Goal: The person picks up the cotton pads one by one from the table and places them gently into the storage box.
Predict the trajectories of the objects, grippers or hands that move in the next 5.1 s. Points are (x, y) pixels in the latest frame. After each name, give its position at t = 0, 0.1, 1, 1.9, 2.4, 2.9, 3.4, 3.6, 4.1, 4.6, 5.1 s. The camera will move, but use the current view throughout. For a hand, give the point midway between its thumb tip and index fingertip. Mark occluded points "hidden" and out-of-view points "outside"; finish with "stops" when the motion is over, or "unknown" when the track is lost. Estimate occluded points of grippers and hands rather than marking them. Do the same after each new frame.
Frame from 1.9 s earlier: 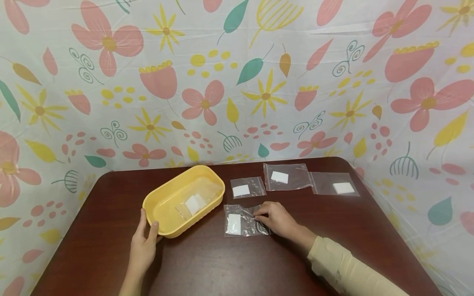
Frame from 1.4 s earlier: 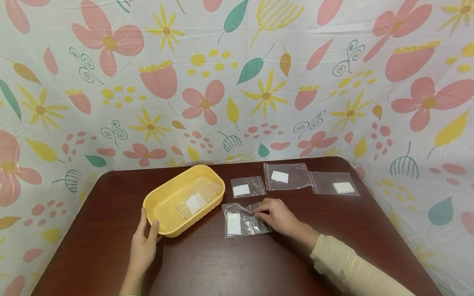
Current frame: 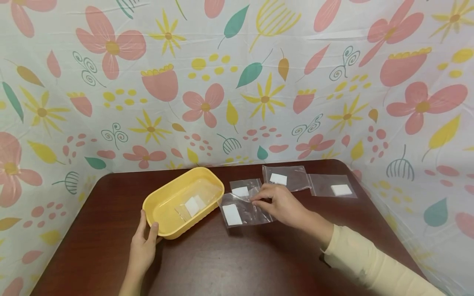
clear zip bag with white cotton pad: (244, 210) (245, 208) (248, 204) (231, 214) (217, 218) (214, 217) (206, 211) (203, 208) (196, 201) stops
right hand: (259, 203) (259, 202) (261, 197) (241, 206) (227, 210) (224, 210) (218, 202) (215, 197) (208, 189) (206, 187) (204, 187)

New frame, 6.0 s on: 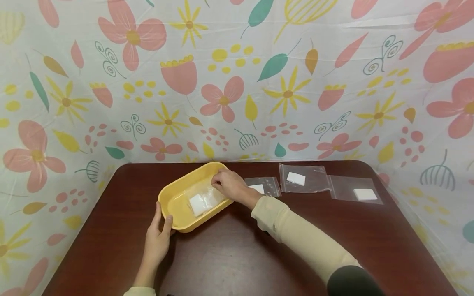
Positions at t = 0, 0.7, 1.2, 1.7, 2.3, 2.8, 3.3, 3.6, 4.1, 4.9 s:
right hand: (220, 186) (220, 191) (221, 189) (234, 196) (257, 205) (270, 203) (272, 195) stops

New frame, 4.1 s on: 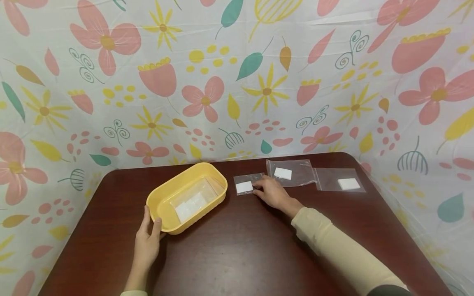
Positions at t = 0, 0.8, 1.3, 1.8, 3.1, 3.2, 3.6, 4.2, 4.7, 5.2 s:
small zip bag with white cotton pad: (249, 184) (248, 185) (248, 185) (247, 183) (238, 174) (237, 174) (229, 178) (202, 188) (190, 193) (188, 196)
right hand: (260, 189) (260, 190) (260, 189) (260, 187) (253, 179) (252, 179) (243, 182) (216, 190) (204, 195) (201, 198)

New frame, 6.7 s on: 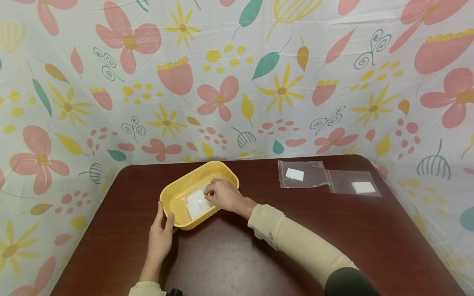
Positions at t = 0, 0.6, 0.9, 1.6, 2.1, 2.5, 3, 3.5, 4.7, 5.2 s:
right hand: (213, 197) (234, 197) (259, 202) (288, 216) (290, 212) (296, 196) (306, 184) (305, 185) (306, 186) (301, 184)

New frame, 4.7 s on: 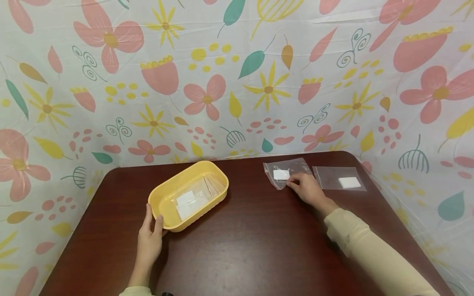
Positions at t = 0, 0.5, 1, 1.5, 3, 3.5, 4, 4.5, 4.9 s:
large zip bag with white cotton pad: (287, 172) (282, 172) (273, 166) (271, 161) (256, 165) (234, 170) (208, 178) (199, 183) (199, 183)
right hand: (295, 183) (290, 181) (284, 176) (284, 170) (268, 174) (246, 179) (223, 184) (216, 189) (214, 190)

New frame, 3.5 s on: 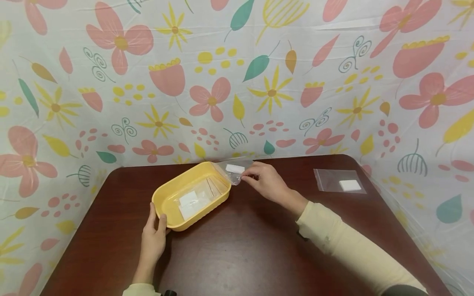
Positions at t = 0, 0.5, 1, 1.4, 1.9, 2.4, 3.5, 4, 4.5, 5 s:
large zip bag with white cotton pad: (237, 170) (212, 178) (204, 182) (203, 183) (200, 187) (199, 192) stops
right hand: (249, 179) (226, 184) (219, 189) (218, 190) (212, 194) (210, 198) (210, 197) (227, 191) (252, 200) (278, 211)

